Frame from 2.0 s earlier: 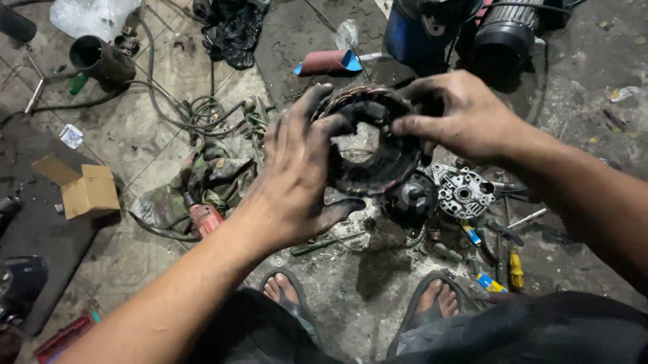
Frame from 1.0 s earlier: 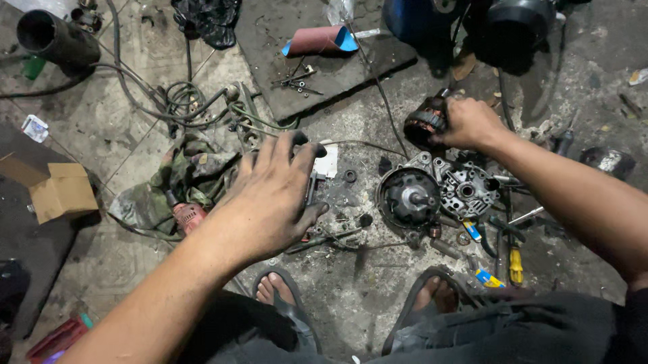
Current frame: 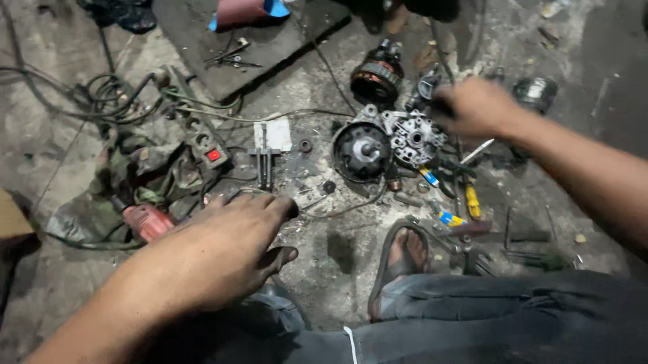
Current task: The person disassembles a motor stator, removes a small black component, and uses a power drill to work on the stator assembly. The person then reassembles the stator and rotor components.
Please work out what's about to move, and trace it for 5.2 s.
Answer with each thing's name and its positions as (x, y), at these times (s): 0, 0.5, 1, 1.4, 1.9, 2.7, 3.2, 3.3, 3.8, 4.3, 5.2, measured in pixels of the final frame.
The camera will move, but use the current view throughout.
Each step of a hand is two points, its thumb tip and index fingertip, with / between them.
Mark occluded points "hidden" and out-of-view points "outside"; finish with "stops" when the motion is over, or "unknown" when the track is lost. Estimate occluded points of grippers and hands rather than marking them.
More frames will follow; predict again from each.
small copper slip ring: (395, 185) (407, 184) (408, 180) (410, 175) (413, 165) (391, 159) (388, 157) (388, 156) (389, 158) (388, 156) hidden
left hand: (274, 256)/(287, 193) (335, 246)/(324, 192) (336, 240)/(321, 205) (357, 266)/(336, 223) (357, 270)/(340, 222) (348, 262)/(337, 215) (347, 257)/(334, 211) (350, 257)/(332, 212) (348, 257)/(337, 205) (346, 248)/(327, 210) (347, 222)/(321, 210)
right hand: (433, 117)/(439, 104) (422, 203)/(400, 188) (408, 194)/(409, 188) (439, 158)/(438, 137) (422, 176)/(388, 146) (396, 174)/(379, 138) (390, 168)/(374, 143) (388, 166)/(374, 139) (390, 169)/(375, 136) (391, 167)/(375, 135) (433, 135)/(448, 121)

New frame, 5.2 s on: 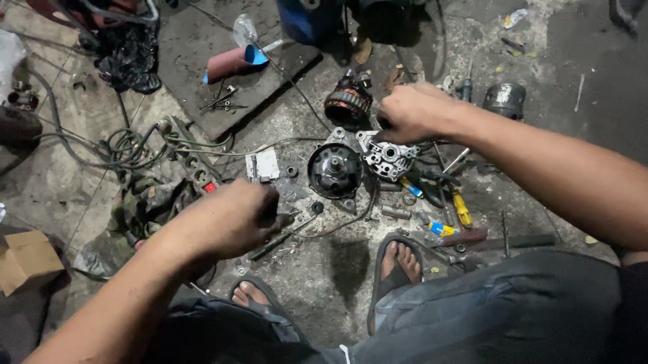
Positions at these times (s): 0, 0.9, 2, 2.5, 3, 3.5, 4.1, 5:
small copper slip ring: hidden hidden (321, 100) (318, 93) (324, 93) (327, 92) (334, 90) (335, 88)
small black brush holder: hidden hidden (333, 119) (328, 112) (333, 113) (336, 113) (343, 109) (345, 108)
left hand: (287, 223)/(268, 216) (329, 186)/(333, 151) (318, 119)/(328, 104) (315, 108)/(335, 102) (320, 108)/(338, 101) (323, 106)/(338, 101) (331, 117)/(338, 109) (337, 114)/(338, 98)
right hand: (384, 139)/(399, 125) (448, 166)/(444, 108) (352, 126)/(343, 103) (352, 122)/(339, 95) (356, 119)/(345, 98) (357, 112)/(349, 98) (360, 110)/(356, 96) (361, 115)/(353, 88)

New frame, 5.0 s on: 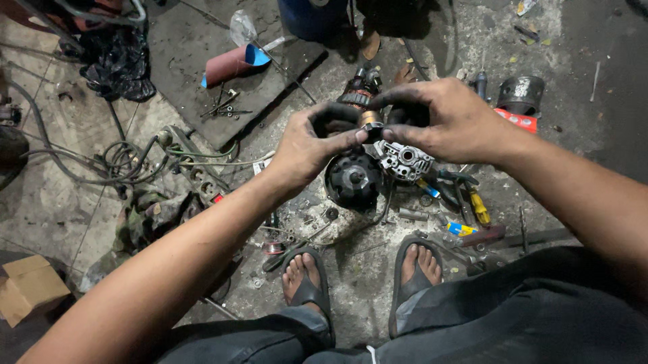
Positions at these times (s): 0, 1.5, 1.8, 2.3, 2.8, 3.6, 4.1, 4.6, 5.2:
copper-wound stator assembly: (359, 92) (359, 92) (359, 92) (356, 102) (353, 100) (304, 136) (307, 245) (334, 251) (340, 242)
small copper slip ring: (371, 119) hidden (315, 147) (313, 154) stops
small black brush holder: (374, 132) hidden hidden (330, 156) stops
left hand: (363, 137)/(360, 117) (296, 95)/(300, 113) (295, 98)/(299, 114) (296, 95)/(301, 111) (300, 108)/(306, 122) (232, 158)/(272, 131) (294, 242)/(288, 225) (301, 250)/(312, 231) (298, 244)/(312, 232)
right hand: (389, 137)/(377, 107) (318, 145)/(316, 140) (329, 146)/(325, 142) (361, 118)/(369, 83) (355, 111)/(368, 87) (347, 177)/(346, 121) (399, 223)/(388, 211) (386, 205)/(372, 196) (382, 154)/(373, 146)

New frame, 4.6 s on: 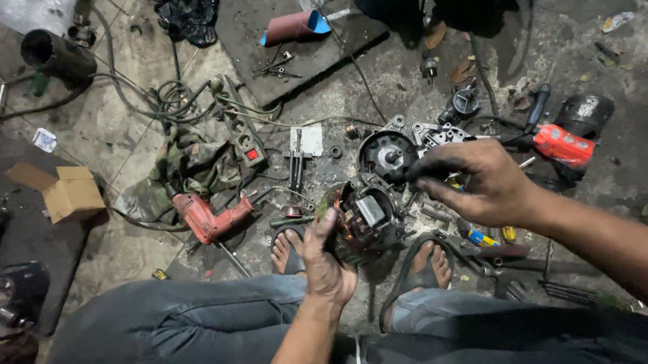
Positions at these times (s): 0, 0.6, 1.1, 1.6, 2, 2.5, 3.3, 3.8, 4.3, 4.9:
copper-wound stator assembly: (360, 220) (365, 215) (334, 208) (330, 238) (343, 233) (340, 229) (352, 238) (350, 242) (343, 240) (329, 228)
black rotor in metal housing: (388, 157) (388, 157) (388, 157) (388, 174) (386, 161) stops
red soldering gun: (563, 146) (563, 146) (563, 146) (563, 146) (563, 146) (563, 146) (563, 146) (561, 153) (544, 152) (553, 152)
left hand: (328, 213)/(341, 199) (323, 211)/(338, 203) (296, 209)/(309, 200) (304, 231)/(287, 229) (323, 228)/(295, 228) (326, 230)/(318, 227) (347, 238)/(341, 229) (349, 241)/(346, 235) (341, 237)/(341, 232) (326, 223)/(322, 215)
right hand: (423, 186)/(412, 174) (431, 137)/(424, 127) (448, 205)/(435, 200) (370, 218)/(365, 203) (407, 238)/(404, 224) (350, 52)/(354, 35) (509, 113)/(518, 99) (528, 117)/(529, 100) (526, 149)/(526, 128) (536, 149)/(536, 123)

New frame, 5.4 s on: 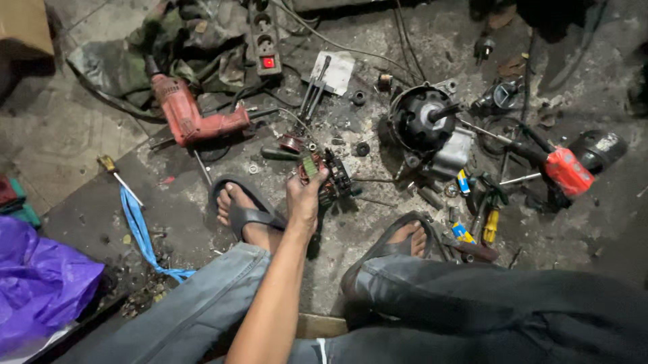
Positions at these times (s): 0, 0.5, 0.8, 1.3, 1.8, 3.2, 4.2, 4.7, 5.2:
copper-wound stator assembly: (324, 174) (322, 184) (325, 185) (326, 184) (328, 184) (337, 184) stops
dark blue soldering iron: hidden (410, 192) (407, 195) (403, 191) (406, 194) (425, 193) (438, 194) (432, 191) (425, 192)
red spool of solder wire: (291, 144) (291, 144) (291, 144) (291, 144) (291, 144) (291, 144) (291, 144) (307, 122) (289, 117)
strand of solder wire: hidden hidden hidden hidden hidden hidden hidden (272, 111) (206, 65)
left hand: (324, 172)/(321, 164) (327, 178)/(327, 175) (329, 179)/(329, 173) (330, 178)/(330, 175) (333, 181)/(334, 179) (313, 156)/(296, 167) (351, 135)/(349, 130) (262, 126)/(250, 126) (253, 138)/(246, 112)
right hand: (575, 146)/(583, 116) (422, 200)/(420, 187) (419, 204)/(417, 190) (412, 202)/(411, 184) (418, 203)/(420, 187) (434, 204)/(433, 189) (447, 208)/(447, 191) (439, 202)/(441, 186) (434, 204)/(433, 186)

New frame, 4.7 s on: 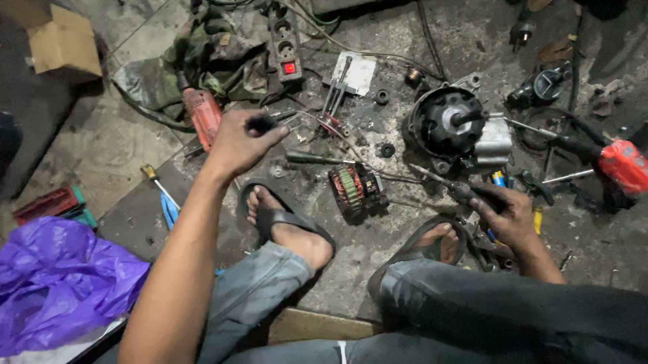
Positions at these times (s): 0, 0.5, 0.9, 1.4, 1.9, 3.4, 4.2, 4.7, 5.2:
dark blue soldering iron: (464, 192) (456, 193) (447, 196) (442, 195) (438, 196) stops
red spool of solder wire: (329, 125) (309, 122) (307, 127) stops
strand of solder wire: (294, 117) (224, 81) (352, 135) (368, 202) (370, 199) (370, 196) (370, 197) (358, 231) hidden
left hand: (284, 132)/(273, 132) (271, 148)/(263, 123) (333, 173)/(338, 161) (362, 223)/(355, 218) (369, 216)/(361, 219) (370, 213)/(362, 215) (371, 211)/(365, 213) (354, 246)/(337, 244) (356, 197)/(355, 190)
right hand: (473, 203)/(476, 185) (467, 205)/(466, 186) (456, 205)/(456, 190) (451, 205)/(450, 191) (447, 207)/(445, 191) stops

